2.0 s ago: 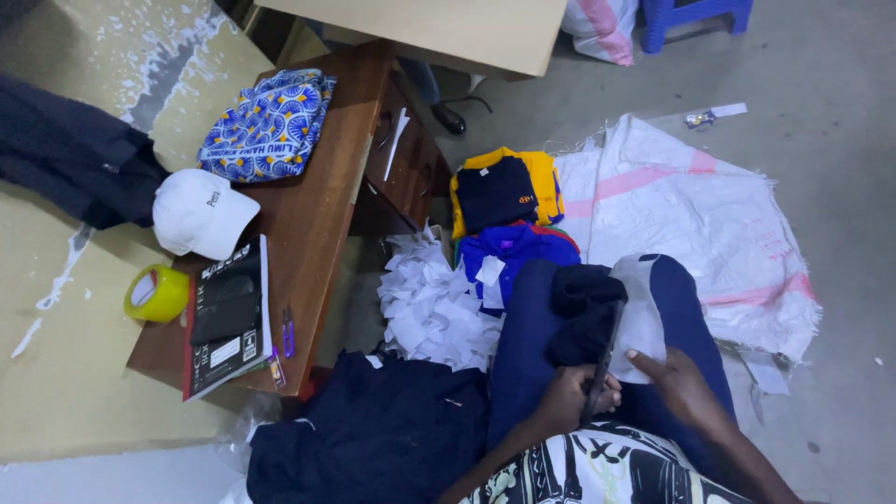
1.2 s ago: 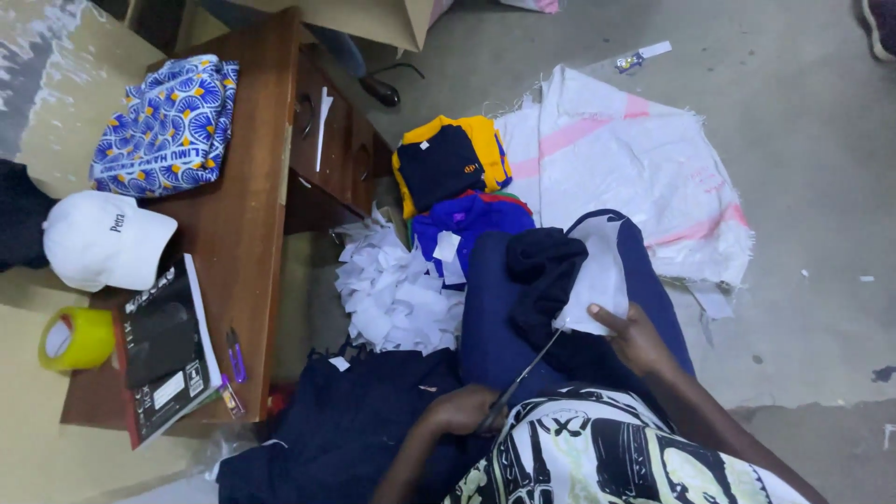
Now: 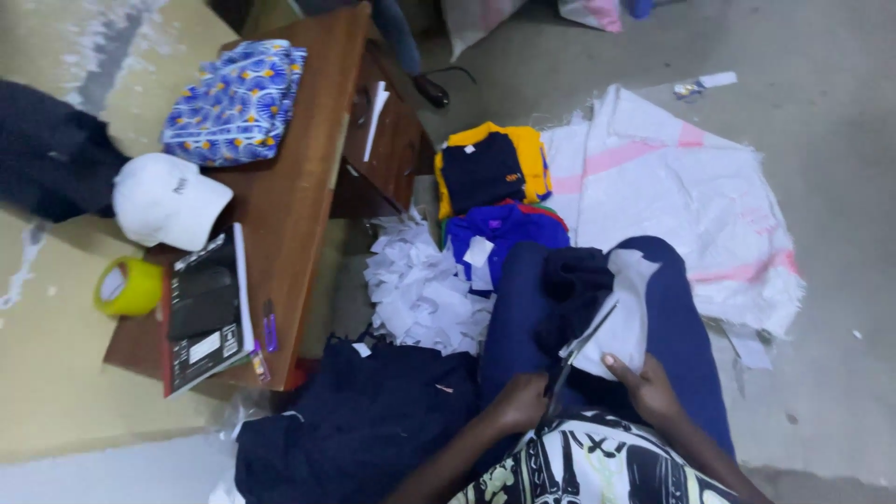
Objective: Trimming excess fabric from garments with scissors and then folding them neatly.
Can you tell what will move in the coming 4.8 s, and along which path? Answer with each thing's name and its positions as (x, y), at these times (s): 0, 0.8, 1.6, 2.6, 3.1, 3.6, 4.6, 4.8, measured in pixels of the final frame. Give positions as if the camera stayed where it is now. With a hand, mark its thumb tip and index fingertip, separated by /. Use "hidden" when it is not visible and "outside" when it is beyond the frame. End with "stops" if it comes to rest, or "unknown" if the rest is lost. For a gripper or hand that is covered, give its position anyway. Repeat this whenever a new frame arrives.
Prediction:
black-handled scissors: (566, 367) (576, 356) (561, 338) (570, 360) (577, 365) (578, 358) (569, 353) (567, 356)
white backing fabric piece: (620, 319) (613, 329) (597, 330) (656, 309) (650, 320) (633, 320) (632, 334) (634, 335)
left hand: (549, 401)/(542, 400) (566, 396)/(558, 390) (540, 377)/(535, 370) (539, 381)/(535, 364) (543, 389)/(538, 378) (541, 395)/(537, 391) (534, 384)/(529, 376) (530, 380)/(528, 368)
right hand: (610, 363)/(606, 359) (600, 374)/(598, 370) (605, 366)/(603, 369) (654, 302)/(660, 305) (641, 340)/(650, 326) (612, 349)/(617, 341) (619, 348)/(613, 333) (643, 319)/(612, 310)

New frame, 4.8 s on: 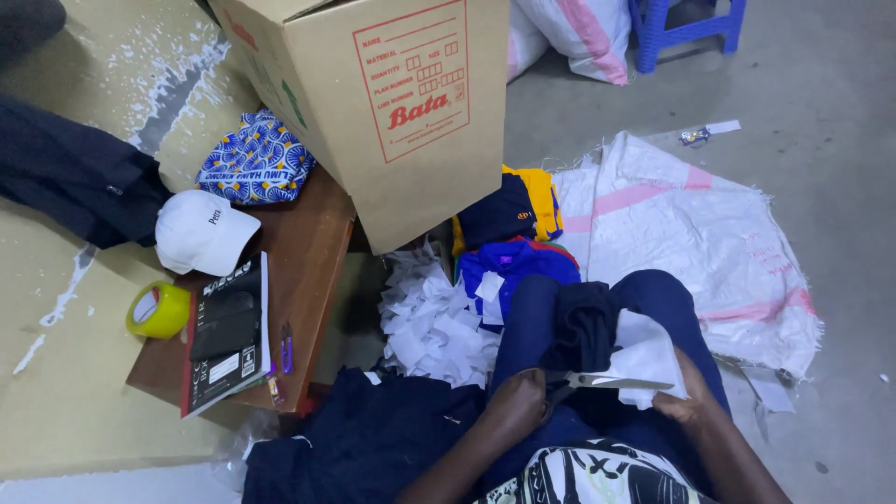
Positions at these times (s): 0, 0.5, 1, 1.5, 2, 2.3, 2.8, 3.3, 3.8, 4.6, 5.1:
black-handled scissors: (577, 379) (574, 378) (581, 389) (578, 385) (580, 374) (581, 374) (582, 372) (590, 368) (596, 367) (529, 293) (588, 315)
navy T-shirt with logo: (584, 325) (593, 318) (608, 299) (589, 298) (581, 292) (574, 292) (573, 291) (575, 295) (578, 302) (603, 285) (603, 285)
white backing fabric piece: (644, 357) (654, 341) (664, 350) (647, 353) (633, 356) (628, 361) (622, 373) (625, 380) (624, 386) (646, 389) (641, 391)
left hand: (540, 404)/(538, 392) (544, 413)/(540, 399) (550, 430)/(547, 422) (548, 432)/(547, 430) (545, 425)/(544, 427) (547, 419)/(548, 423) (550, 414)/(552, 416) (561, 414)/(561, 409) (562, 410)/(564, 404) (535, 325)/(532, 307) (594, 370)/(611, 356)
right hand: (652, 341)/(622, 333) (642, 334)/(646, 339) (657, 348)/(658, 351) (639, 355)/(642, 359) (625, 360)/(631, 364) (620, 367)/(626, 369) (618, 377)/(627, 368) (623, 389)/(628, 374) (629, 402)/(627, 387) (634, 323)/(635, 371) (621, 338)/(607, 364)

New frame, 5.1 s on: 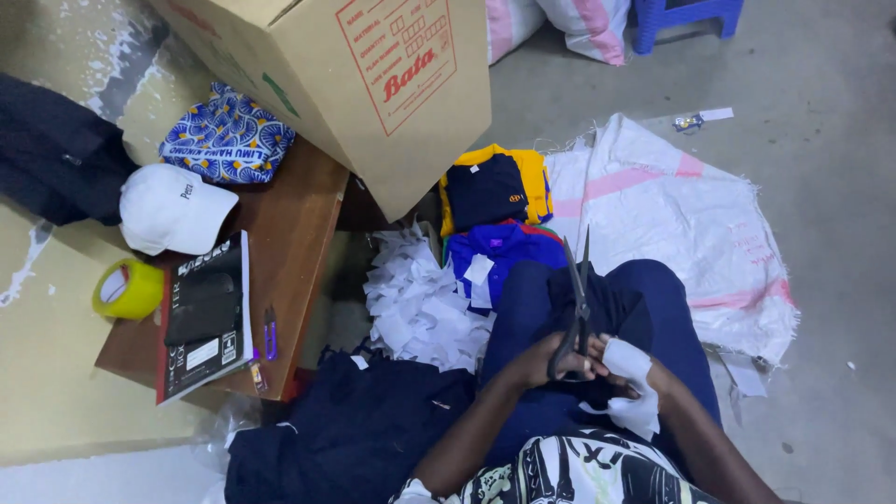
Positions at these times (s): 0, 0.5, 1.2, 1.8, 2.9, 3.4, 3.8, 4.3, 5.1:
black-handled scissors: (581, 311) (556, 324) (561, 380) (553, 388) (557, 359) (576, 370) (568, 346) (541, 325) (453, 303)
white backing fabric piece: (630, 385) (696, 341) (653, 370) (645, 376) (588, 377) (603, 383) (635, 359) (588, 331) (584, 335)
left hand: (586, 366)/(603, 352) (571, 377)/(587, 355) (538, 427)/(549, 413) (517, 433)/(512, 432) (546, 435)/(543, 432) (561, 414)/(552, 414) (588, 400)/(594, 379) (580, 367)/(586, 366) (497, 334)/(504, 327)
right hand: (612, 332)/(598, 359) (689, 295)/(678, 304) (641, 337)/(636, 341) (636, 343)/(633, 346) (589, 359)/(594, 366) (618, 383)/(601, 372) (657, 321)/(642, 321) (585, 344)/(573, 339) (587, 319)/(584, 326)

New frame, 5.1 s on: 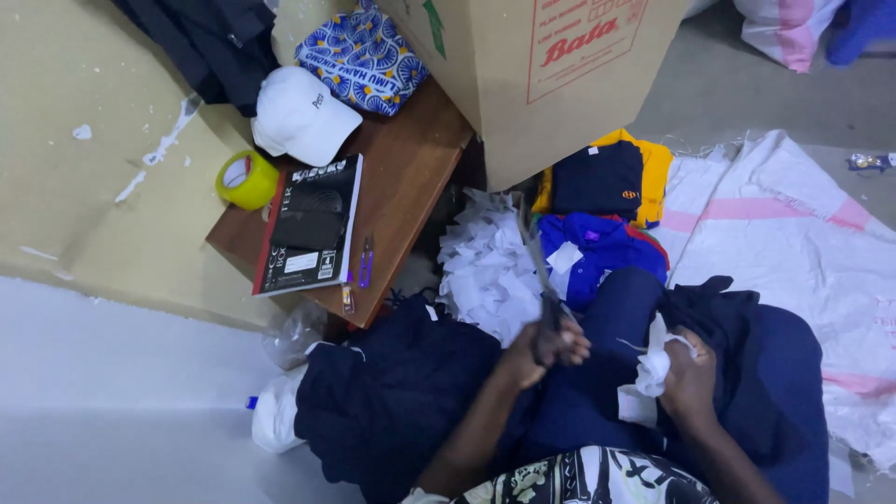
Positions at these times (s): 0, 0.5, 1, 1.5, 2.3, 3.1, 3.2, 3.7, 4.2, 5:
black-handled scissors: (547, 294) (581, 325) (574, 312) (549, 310) (372, 224) (396, 206) (402, 216) stops
navy T-shirt with logo: (725, 350) (725, 350) (725, 350) (725, 350) (725, 350) (715, 341) (699, 348) (746, 325) (775, 375) (710, 348)
white backing fabric piece: (654, 364) (604, 350) (598, 372) (572, 327) hidden hidden hidden hidden hidden hidden
left hand: (565, 334)/(572, 330) (605, 383)/(603, 355) (586, 366)/(586, 356) (568, 326)/(554, 325) (392, 241)/(420, 230) (413, 212)/(414, 214) (488, 251)/(492, 247) (653, 321)/(657, 292) (661, 372)/(663, 361) (601, 381)/(575, 362)
right hand: (663, 349)/(657, 356) (612, 344)/(597, 312) (588, 367)/(582, 316) (579, 353)/(585, 310) (570, 356)/(558, 335) (645, 352)/(653, 333) (673, 359)/(709, 332) (752, 323)/(747, 326) (688, 373)/(688, 383) (724, 369)/(731, 358)

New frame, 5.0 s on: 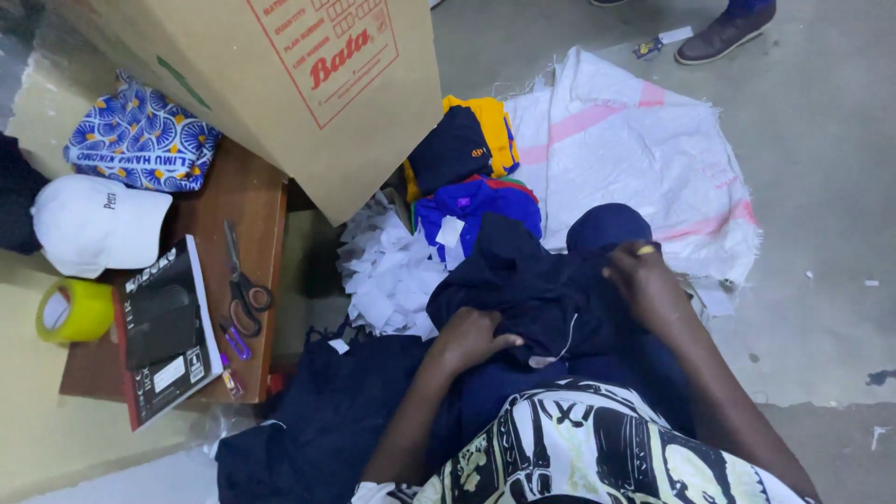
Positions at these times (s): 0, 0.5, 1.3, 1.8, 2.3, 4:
navy T-shirt with logo: (539, 294) (540, 285) (586, 357) (535, 267) (549, 245) (536, 93)
left hand: (519, 343)/(496, 335) (488, 331)/(487, 311) (570, 416)/(584, 393) (457, 217)/(446, 221) (494, 289)/(490, 287) (350, 171)/(333, 145)
right hand: (608, 280)/(610, 267) (621, 287)/(600, 269) (652, 329)/(630, 354) (625, 231)/(621, 228) (682, 222)/(664, 203) (852, 4)/outside

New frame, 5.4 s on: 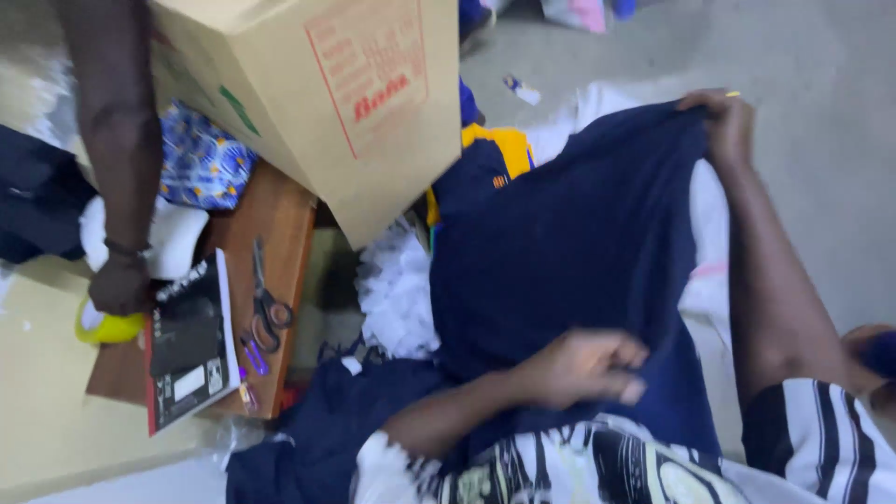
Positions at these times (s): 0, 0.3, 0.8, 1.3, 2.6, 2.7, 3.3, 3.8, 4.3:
navy T-shirt with logo: (567, 259) (584, 313) (594, 306) (590, 309) (567, 285) (555, 303) (564, 293) stops
left hand: (631, 403)/(642, 373) (658, 422)/(690, 416) (473, 366)/(483, 356) (460, 355)/(467, 342) (419, 353)/(427, 324) (411, 362)/(410, 366) (375, 305)/(374, 293) (423, 324)/(416, 327) (380, 298)/(361, 305)
right hand: (694, 129)/(682, 114) (723, 313)/(694, 298) (684, 425)/(648, 393) (708, 405)/(704, 395) unknown

